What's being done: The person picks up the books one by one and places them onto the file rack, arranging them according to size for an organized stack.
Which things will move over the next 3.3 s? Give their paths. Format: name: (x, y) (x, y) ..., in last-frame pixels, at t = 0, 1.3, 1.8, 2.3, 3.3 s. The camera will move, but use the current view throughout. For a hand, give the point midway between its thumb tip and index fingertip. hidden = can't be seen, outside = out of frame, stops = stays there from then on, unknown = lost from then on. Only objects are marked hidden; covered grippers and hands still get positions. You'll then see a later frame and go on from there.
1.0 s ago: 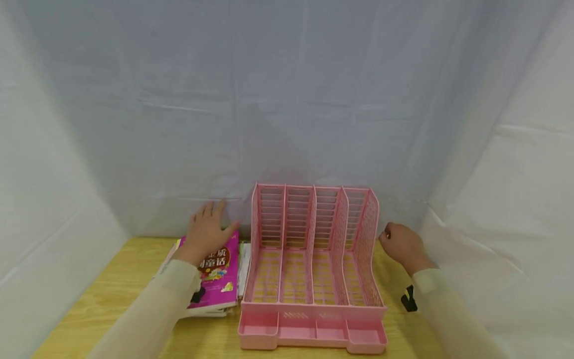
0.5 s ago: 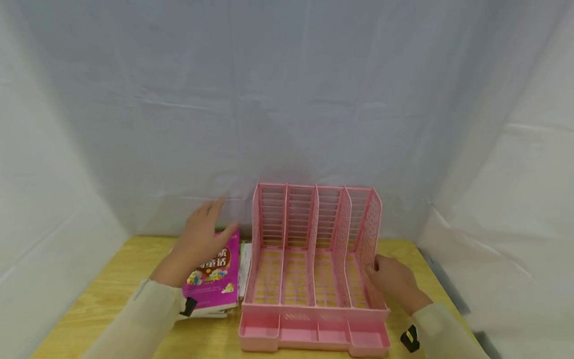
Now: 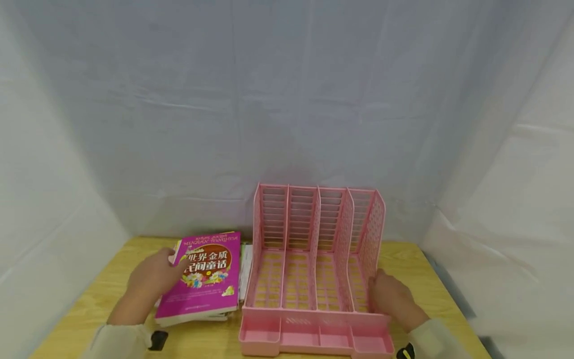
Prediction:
left hand: (179, 253) (175, 269) stops
right hand: (364, 279) (361, 270) stops

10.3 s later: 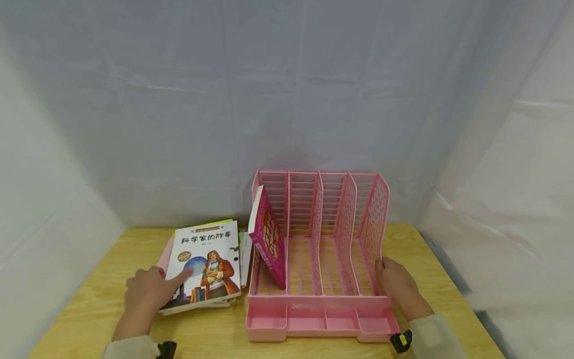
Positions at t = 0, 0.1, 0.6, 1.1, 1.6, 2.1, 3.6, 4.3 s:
white book with scientist illustration: (204, 265) (204, 265) (204, 265) (205, 265) (208, 255) (196, 238) (202, 236) hidden
left hand: (174, 270) (176, 269) (178, 270) (175, 270) (174, 251) (197, 249) (200, 251) unknown

